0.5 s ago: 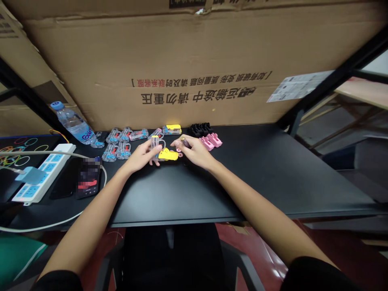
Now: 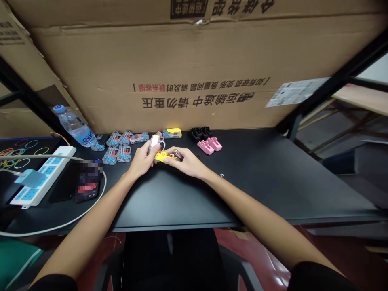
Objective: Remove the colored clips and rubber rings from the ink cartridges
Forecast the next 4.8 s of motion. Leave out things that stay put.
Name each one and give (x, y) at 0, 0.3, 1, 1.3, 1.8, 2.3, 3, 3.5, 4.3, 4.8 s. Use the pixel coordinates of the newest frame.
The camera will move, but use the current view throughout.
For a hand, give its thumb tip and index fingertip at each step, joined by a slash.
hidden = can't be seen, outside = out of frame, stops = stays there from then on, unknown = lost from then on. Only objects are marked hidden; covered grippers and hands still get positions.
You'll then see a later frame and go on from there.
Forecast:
clear ink cartridge with yellow cap: (155, 146) (155, 144) (158, 148) (159, 148) (158, 149) (144, 142) (152, 154) (152, 153) hidden hidden
yellow plastic clip: (165, 158) (162, 159) (165, 164) (165, 164) (164, 163) (167, 161) (203, 147) hidden hidden (204, 145)
clear ink cartridge with yellow cap: (172, 134) (172, 134) (172, 134) (172, 134) (172, 134) (172, 134) (172, 134) (172, 134) (175, 129) (168, 151)
yellow plastic clip: (174, 130) (174, 130) (174, 130) (174, 130) (174, 130) (174, 130) (174, 130) (174, 130) (175, 135) (173, 157)
small purple screwdriver: (177, 154) (176, 157) (176, 157) (176, 157) (176, 157) (179, 157) (209, 139) (191, 134) (187, 136) (187, 142)
left hand: (160, 145)/(157, 152) (159, 144)/(156, 153) (164, 152)/(156, 155) (164, 152)/(156, 155) (163, 154)/(156, 153) (151, 143)/(145, 145) (156, 153)/(153, 148) (156, 155)/(156, 152) (154, 150)/(158, 146) (165, 156)/(171, 153)
right hand: (163, 161)/(162, 157) (163, 162)/(161, 158) (166, 157)/(177, 164) (166, 157)/(177, 165) (167, 157)/(170, 166) (170, 155)/(173, 163) (205, 144)/(208, 146) (188, 134)/(186, 133) (180, 136)/(179, 130) (173, 147)/(167, 144)

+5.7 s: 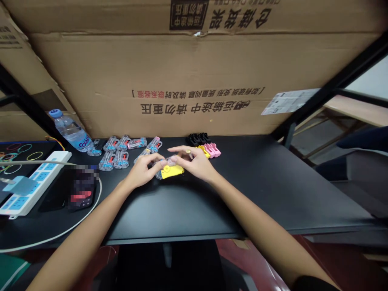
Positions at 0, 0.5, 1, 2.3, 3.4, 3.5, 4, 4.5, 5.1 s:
clear ink cartridge with yellow cap: (165, 168) (153, 159) (154, 167) (159, 170) (160, 172) (161, 171) (156, 166) stops
yellow plastic clip: (172, 171) (164, 168) (170, 174) (173, 175) (174, 175) (175, 176) (170, 171) stops
small purple screwdriver: (189, 155) (180, 163) (184, 161) (186, 162) (184, 158) (182, 161) (190, 155) (189, 155) (185, 158)
left hand: (165, 161)/(165, 163) (158, 153)/(157, 157) (169, 180)/(160, 170) (171, 181)/(168, 175) (172, 182)/(171, 175) (172, 182)/(171, 175) (168, 176)/(166, 167) (168, 177)/(167, 165) (168, 179)/(167, 170)
right hand: (169, 159)/(166, 152) (165, 169)/(173, 171) (170, 164)/(170, 166) (166, 155)/(177, 170) (167, 155)/(175, 169) (165, 159)/(174, 171) (172, 150)/(175, 163) (173, 151)/(177, 164) (167, 158)/(175, 169)

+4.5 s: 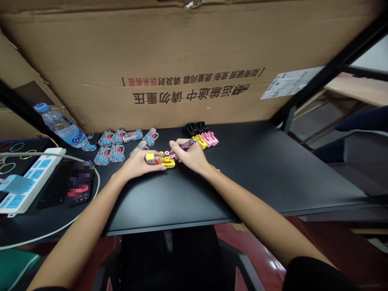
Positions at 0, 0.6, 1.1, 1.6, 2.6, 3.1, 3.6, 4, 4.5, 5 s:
clear ink cartridge with yellow cap: (153, 159) (154, 160) (156, 160) (150, 153) (150, 149) (142, 142) (146, 143) (148, 145) stops
yellow plastic clip: (168, 162) (168, 163) (166, 163) (166, 151) (159, 145) (158, 144) (157, 157) (156, 161) (153, 161) (156, 165)
small purple screwdriver: (186, 145) (182, 148) (178, 152) (195, 141) (183, 147) (180, 148) (176, 150) (170, 158) (165, 159) (168, 156)
left hand: (165, 168)/(164, 157) (165, 170)/(164, 162) (167, 170)/(165, 162) (163, 158)/(161, 148) (158, 154)/(157, 142) (154, 145)/(146, 137) (151, 142)/(149, 132) (154, 145)/(152, 136) (155, 145)/(151, 135) (157, 149)/(153, 136)
right hand: (169, 141)/(174, 155) (163, 149)/(172, 160) (163, 150)/(178, 162) (178, 136)/(179, 151) (167, 144)/(167, 155) (166, 145)/(169, 155) (163, 148)/(162, 150) (155, 163)/(158, 157) (153, 163)/(158, 162) (156, 157)/(157, 156)

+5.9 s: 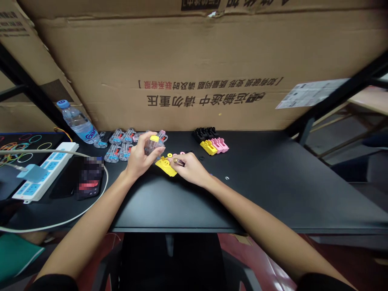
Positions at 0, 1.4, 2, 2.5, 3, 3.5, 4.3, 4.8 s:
clear ink cartridge with yellow cap: (154, 146) (160, 153) (165, 166) (158, 164) (155, 159) stops
yellow plastic clip: (166, 167) (205, 148) stops
small purple screwdriver: (179, 162) (185, 154) (180, 157) (178, 153) (188, 155) (188, 155) (189, 155) (196, 149)
left hand: (162, 147)/(155, 135) (164, 152)/(165, 141) (151, 148)/(153, 148) (159, 153)/(152, 161) (152, 144)/(152, 149) (153, 145)/(151, 138) (164, 154)/(162, 143) (163, 148)/(163, 134)
right hand: (168, 161)/(180, 169) (173, 151)/(173, 156) (169, 156)/(178, 167) (173, 153)/(170, 155) (181, 149)/(178, 155) (180, 151)/(177, 157) (180, 148)/(179, 157) (188, 141)/(186, 152)

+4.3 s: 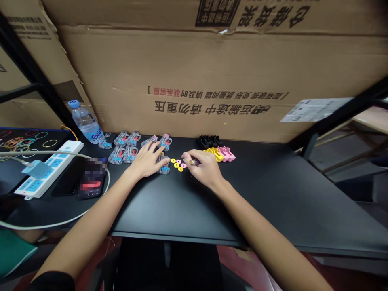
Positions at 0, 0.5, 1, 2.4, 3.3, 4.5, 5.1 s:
small purple screwdriver: (193, 162) (201, 156) (223, 145) (239, 153) stops
left hand: (168, 159)/(166, 147) (167, 152)/(168, 139) (168, 161)/(167, 150) (178, 186)/(183, 178) (177, 188)/(177, 172) (173, 185)/(173, 172) (172, 184)/(173, 172)
right hand: (185, 154)/(183, 163) (193, 148)/(190, 158) (211, 142)/(209, 144) (198, 183)/(193, 181) (186, 185)/(184, 170) stops

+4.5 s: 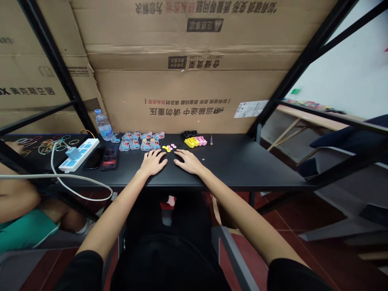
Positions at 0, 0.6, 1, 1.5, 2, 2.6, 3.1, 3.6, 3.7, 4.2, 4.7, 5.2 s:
clear ink cartridge with yellow cap: (155, 144) (155, 144) (155, 144) (155, 144) (155, 144) (155, 144) (155, 144) (156, 142) (156, 142) (160, 144) (161, 147) (161, 150)
left hand: (167, 160)/(167, 154) (166, 159)/(166, 154) (167, 157)/(167, 153) (129, 142)/(143, 136) (164, 160)/(166, 156) (165, 160)/(166, 159) (162, 135)/(163, 136) (159, 142)/(160, 140) (161, 144)/(161, 140) (165, 149)/(166, 145) (166, 150)/(165, 149) (163, 147)/(162, 150)
right hand: (174, 160)/(173, 152) (175, 159)/(173, 153) (174, 158)/(173, 152) (206, 139)/(192, 138) (178, 155)/(175, 153) (175, 159)/(171, 157) (173, 150)/(169, 153) (180, 140)/(177, 141) (182, 138)/(179, 139) (175, 148)/(171, 149) (181, 142)/(177, 144) (189, 139)/(192, 143)

